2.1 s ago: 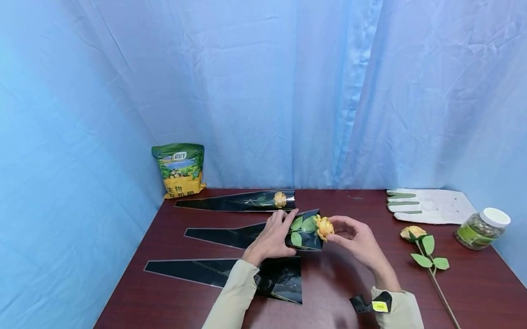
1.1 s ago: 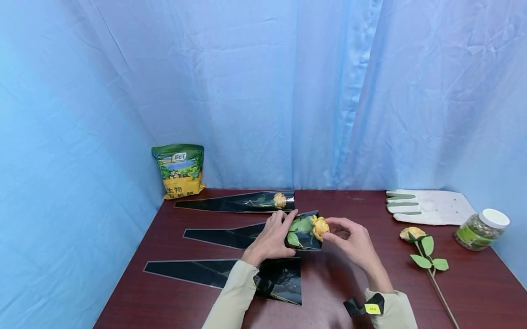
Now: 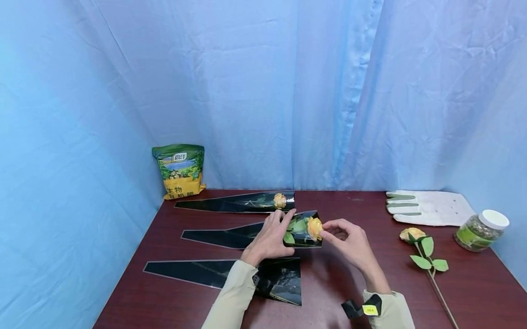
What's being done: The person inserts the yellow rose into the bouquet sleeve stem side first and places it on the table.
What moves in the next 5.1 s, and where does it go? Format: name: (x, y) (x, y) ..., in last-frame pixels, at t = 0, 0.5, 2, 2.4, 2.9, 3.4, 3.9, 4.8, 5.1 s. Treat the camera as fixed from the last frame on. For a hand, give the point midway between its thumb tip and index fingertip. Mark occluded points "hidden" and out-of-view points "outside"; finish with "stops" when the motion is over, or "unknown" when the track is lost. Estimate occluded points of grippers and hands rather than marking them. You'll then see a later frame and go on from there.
yellow rose: (308, 228) (302, 230) (281, 232) (274, 228) stops
black bouquet sleeve: (247, 236) (246, 235) (236, 232) (229, 228) stops
left hand: (299, 227) (299, 227) (286, 226) (278, 222) (276, 225) (276, 226) (271, 223) (280, 259) (285, 270)
right hand: (325, 229) (317, 233) (298, 238) (292, 236) (293, 238) (294, 236) (303, 233) (302, 267) (303, 278)

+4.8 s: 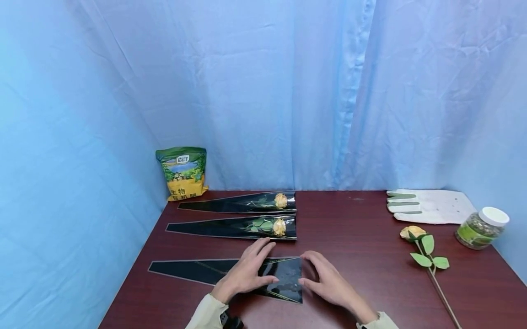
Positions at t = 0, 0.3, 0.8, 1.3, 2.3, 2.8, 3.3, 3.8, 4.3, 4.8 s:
left hand: (280, 258) (286, 268) (287, 282) (287, 282) (286, 283) (287, 281) (288, 268) (287, 258) (288, 256) (284, 256)
right hand: (303, 265) (304, 276) (303, 280) (302, 272) (292, 260) (296, 274) (298, 273) (297, 271) (292, 272) (291, 269)

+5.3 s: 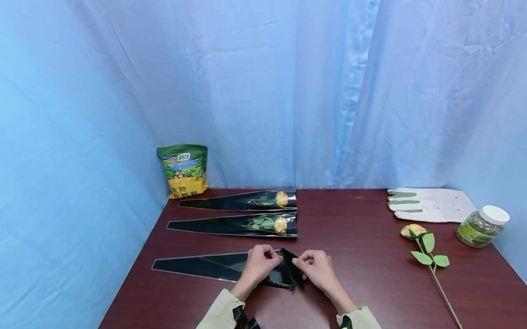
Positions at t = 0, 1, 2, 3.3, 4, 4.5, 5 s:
right hand: (299, 262) (302, 259) (310, 254) (431, 262) unknown

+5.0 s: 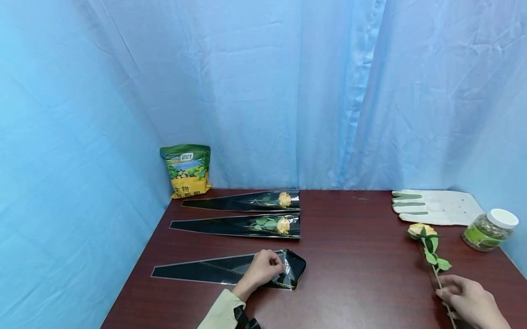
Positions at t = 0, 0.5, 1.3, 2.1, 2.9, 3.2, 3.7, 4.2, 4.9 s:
yellow rose: hidden (432, 260) (435, 257) (445, 245) (430, 245) (413, 245) (380, 246) (349, 244) (326, 247)
left hand: (286, 269) (286, 269) (286, 268) (285, 268) (286, 268) (286, 268) (287, 266) (289, 265) (291, 258)

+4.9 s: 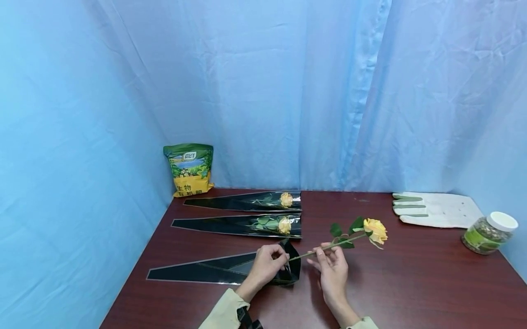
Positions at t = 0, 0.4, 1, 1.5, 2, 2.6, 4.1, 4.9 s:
black bouquet sleeve: (226, 270) (228, 269) (229, 268) (229, 266) (230, 266) (231, 263) stops
yellow rose: (328, 247) (321, 248) (321, 245) (320, 249) (312, 254) (310, 252) (303, 260) (300, 258)
right hand: (322, 245) (318, 245) (324, 243) (319, 244) (310, 249) (317, 248) (306, 257) (308, 251)

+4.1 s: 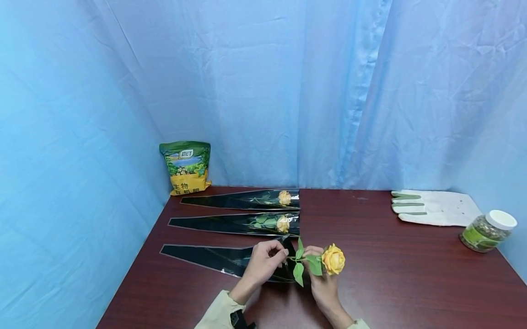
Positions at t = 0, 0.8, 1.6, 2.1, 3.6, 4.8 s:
right hand: (305, 256) (306, 250) (307, 253) (304, 254) (310, 248) (319, 248)

